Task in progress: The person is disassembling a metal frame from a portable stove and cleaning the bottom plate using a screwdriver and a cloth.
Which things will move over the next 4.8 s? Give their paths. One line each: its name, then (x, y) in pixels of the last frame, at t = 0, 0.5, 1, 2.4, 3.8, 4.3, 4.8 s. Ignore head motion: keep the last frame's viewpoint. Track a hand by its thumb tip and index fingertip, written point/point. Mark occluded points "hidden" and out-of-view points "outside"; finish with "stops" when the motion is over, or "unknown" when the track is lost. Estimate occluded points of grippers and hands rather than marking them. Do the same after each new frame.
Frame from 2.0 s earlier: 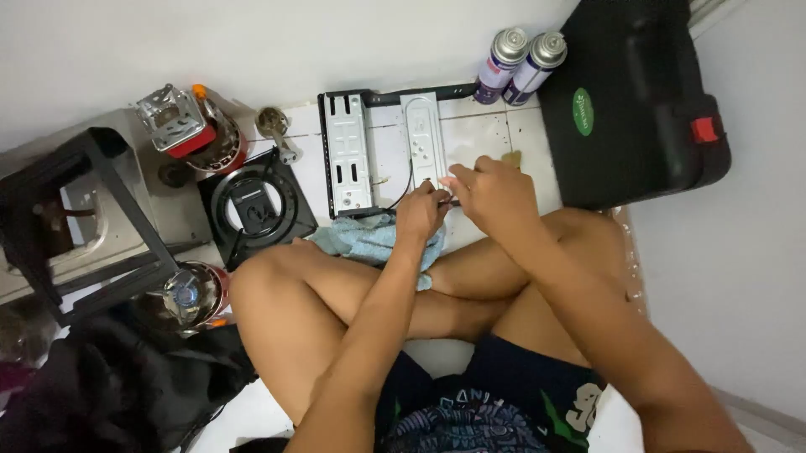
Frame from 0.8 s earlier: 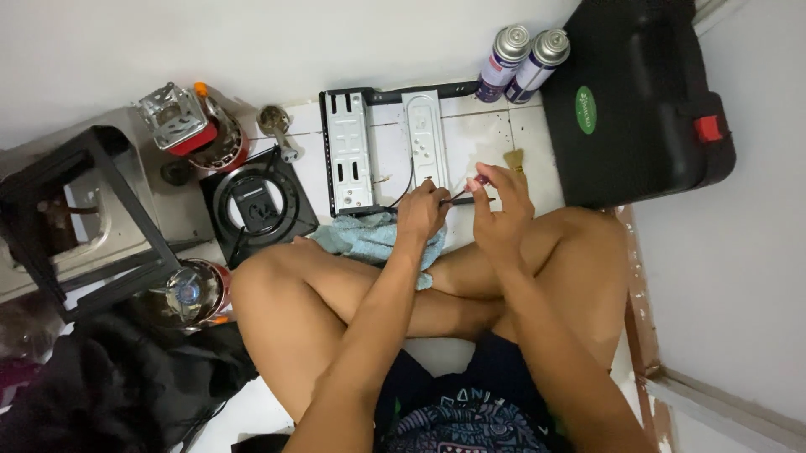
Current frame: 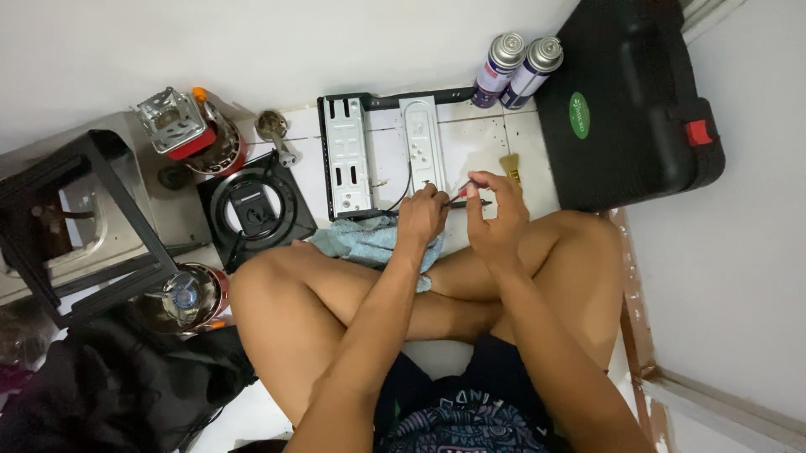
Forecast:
right hand: (470, 186)/(472, 175) (462, 185)/(470, 177) (468, 185)/(472, 178) (468, 192)/(463, 177) (447, 184)/(460, 178) (446, 188)/(458, 180) (455, 184)/(456, 176)

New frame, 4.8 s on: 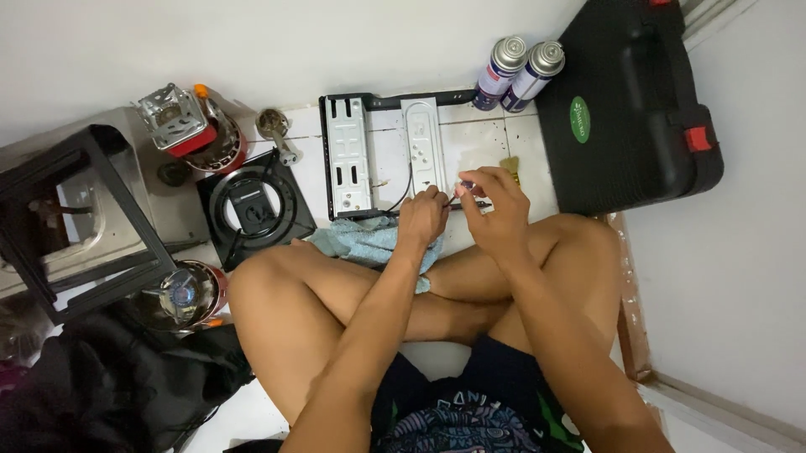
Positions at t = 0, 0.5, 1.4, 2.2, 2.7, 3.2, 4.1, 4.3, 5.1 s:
red-handled screwdriver: (463, 190) (468, 188) (478, 190) (506, 197) (502, 210) stops
left hand: (445, 208)/(443, 204) (446, 207)/(444, 201) (443, 204)/(441, 201) (441, 204)/(437, 207) (275, 162)/(271, 170) (261, 198)/(257, 198) (267, 192)/(266, 198) (265, 190)/(264, 196) (402, 218)/(407, 212)
right hand: (458, 185)/(459, 177) (459, 185)/(468, 173) (483, 181)/(493, 171) (530, 188)/(545, 180) (536, 200)/(544, 193) (527, 197)/(534, 190) (523, 189)/(535, 184) (525, 189)/(536, 185) (549, 187)/(545, 184)

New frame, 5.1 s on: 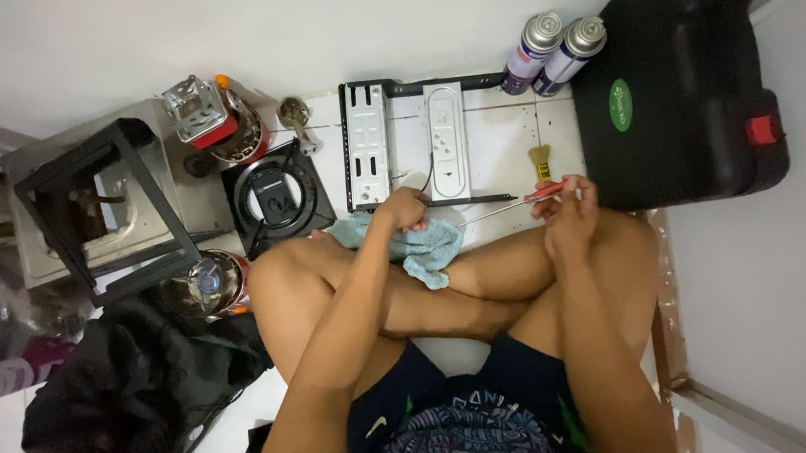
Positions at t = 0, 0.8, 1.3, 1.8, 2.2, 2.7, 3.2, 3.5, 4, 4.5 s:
red-handled screwdriver: (523, 200) (452, 189) (450, 188) (449, 189) (442, 201) (444, 213) (446, 228) (452, 230) (457, 222) (454, 213)
right hand: (577, 181)/(573, 178) (452, 182)/(454, 174) (452, 181)/(453, 173) (449, 182)/(450, 174) (436, 199)/(437, 190) (444, 222)/(440, 207) (454, 246)/(448, 232) (462, 247)/(457, 229) (468, 233)/(465, 215) (462, 219)/(461, 205)

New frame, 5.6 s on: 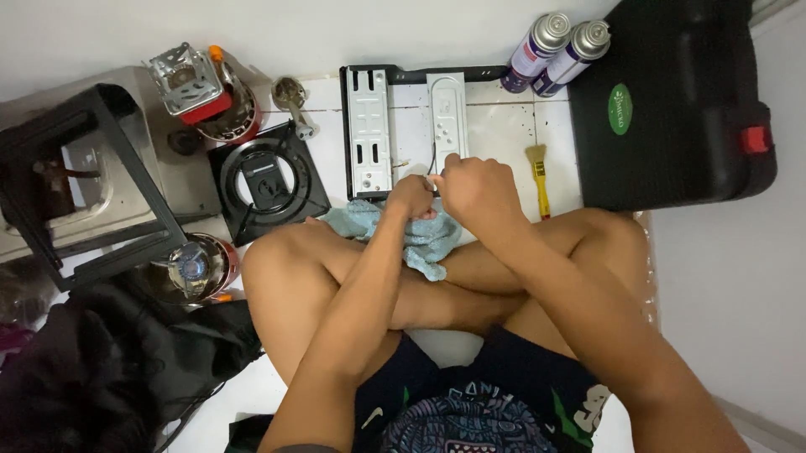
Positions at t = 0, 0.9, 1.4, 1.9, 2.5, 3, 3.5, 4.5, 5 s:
left hand: (429, 201)/(432, 200) (428, 187)/(429, 197) (433, 193)/(433, 206) (432, 189)/(434, 203) (427, 151)/(432, 193) (429, 149)/(433, 193) (431, 153)/(434, 194) (435, 153)/(434, 196) (438, 153)/(438, 194)
right hand: (439, 171)/(458, 181) (471, 184)/(470, 186) (445, 186)/(444, 199) (438, 166)/(449, 175) (455, 170)/(459, 183) (459, 175)/(460, 184) (456, 182)/(458, 190) (454, 172)/(469, 190) (449, 184)/(455, 192)

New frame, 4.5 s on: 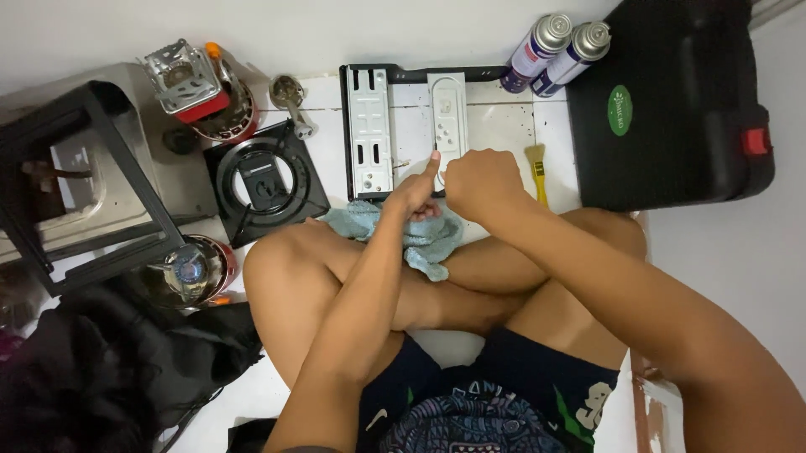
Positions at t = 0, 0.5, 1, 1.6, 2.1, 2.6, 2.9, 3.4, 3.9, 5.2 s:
left hand: (436, 152)/(434, 196) (439, 153)/(437, 194) (436, 153)/(438, 197) (430, 192)/(434, 170) (433, 191)/(446, 183) (431, 191)/(449, 174) (430, 194)/(452, 167) (429, 197)/(441, 179) (429, 197)/(445, 169) (435, 200)/(448, 172)
right hand: (457, 172)/(472, 190) (451, 183)/(457, 192) (453, 191)/(450, 192) (471, 187)/(472, 179) (468, 185)/(474, 188) (463, 169)/(485, 189) (469, 180)/(481, 195) (465, 187)/(457, 185) (463, 179)/(471, 176) (460, 197)/(452, 200)

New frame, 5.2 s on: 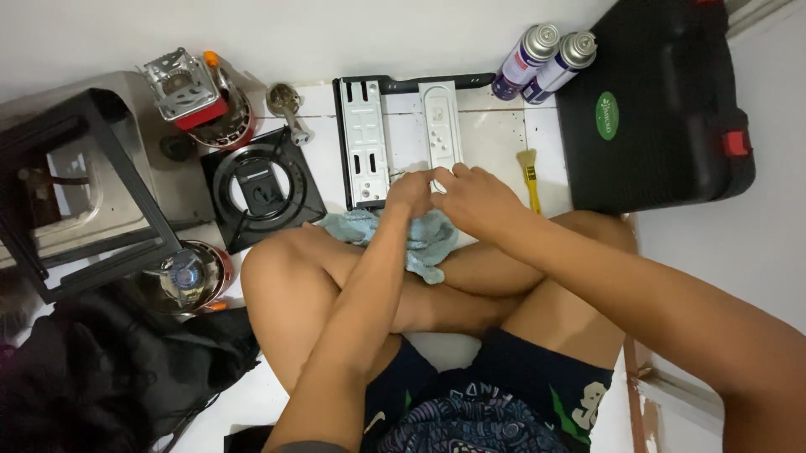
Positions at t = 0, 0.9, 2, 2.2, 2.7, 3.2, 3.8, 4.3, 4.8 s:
left hand: (429, 202)/(441, 175) (425, 194)/(434, 183) (426, 195)/(429, 185) (427, 191)/(431, 183) (425, 191)/(429, 179) (426, 193)/(430, 182) (425, 193)/(430, 183) (427, 202)/(428, 194) (421, 198)/(426, 200)
right hand: (452, 195)/(444, 200) (464, 197)/(470, 207) (459, 198)/(441, 190) (445, 197)/(437, 193) (456, 187)/(457, 185) (455, 198)/(451, 190) (453, 192)/(449, 188) (440, 199)/(438, 184) (459, 184)/(455, 178)

